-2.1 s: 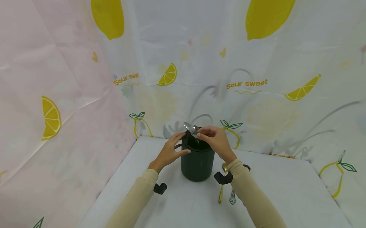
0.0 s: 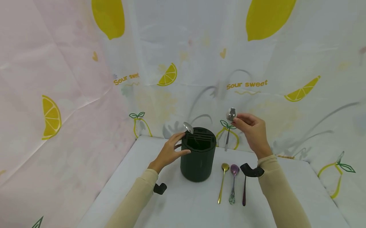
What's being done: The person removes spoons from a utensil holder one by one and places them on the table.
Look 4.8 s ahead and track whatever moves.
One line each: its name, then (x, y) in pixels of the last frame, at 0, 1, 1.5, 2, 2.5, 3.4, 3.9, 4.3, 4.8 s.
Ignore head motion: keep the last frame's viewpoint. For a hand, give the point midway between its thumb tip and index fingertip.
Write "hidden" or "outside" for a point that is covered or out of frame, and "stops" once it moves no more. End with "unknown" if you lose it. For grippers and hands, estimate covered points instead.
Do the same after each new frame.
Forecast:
small silver spoon: (229, 128) (244, 152) (250, 161) (253, 169) (254, 177) (253, 182) (254, 184) (254, 188) (254, 188)
right hand: (232, 118) (247, 140) (251, 148) (255, 156) (255, 164) (254, 174) (255, 175) (258, 176) (262, 178)

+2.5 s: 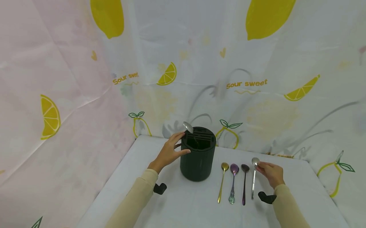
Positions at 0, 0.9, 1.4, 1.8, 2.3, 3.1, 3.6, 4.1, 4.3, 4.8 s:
small silver spoon: (254, 177) (253, 181) (254, 183) (254, 188) stops
right hand: (255, 164) (254, 173) (255, 174) (257, 175) (262, 177) (259, 161) (243, 142) (225, 131) (220, 131) (206, 131)

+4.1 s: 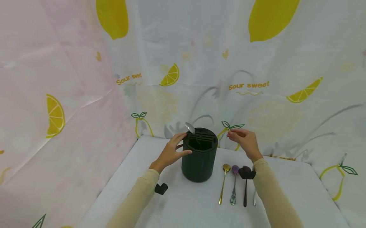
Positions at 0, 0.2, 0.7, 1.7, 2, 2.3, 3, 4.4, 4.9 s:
large silver spoon with patterned handle: (190, 128) (190, 128) (190, 128) (190, 128) (190, 128) (192, 128) (195, 128) (204, 125) (210, 120)
right hand: (227, 132) (222, 132) (207, 132) (192, 133) (192, 133) (193, 133) (195, 132) (204, 122) (210, 113)

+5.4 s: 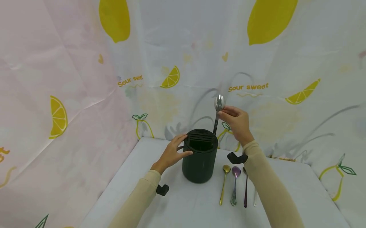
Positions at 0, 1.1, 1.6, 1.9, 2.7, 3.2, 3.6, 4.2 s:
large silver spoon with patterned handle: (217, 120) (235, 138) (247, 145) (249, 148) (259, 162) (264, 172) (266, 180) (267, 185)
right hand: (217, 111) (236, 127) (247, 134) (249, 138) (259, 151) (265, 161) (265, 169) (266, 174)

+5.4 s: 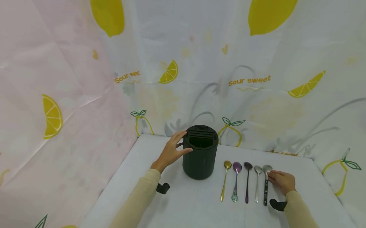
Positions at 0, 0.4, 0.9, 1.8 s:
right hand: (265, 175) (266, 175) (267, 177) (279, 176)

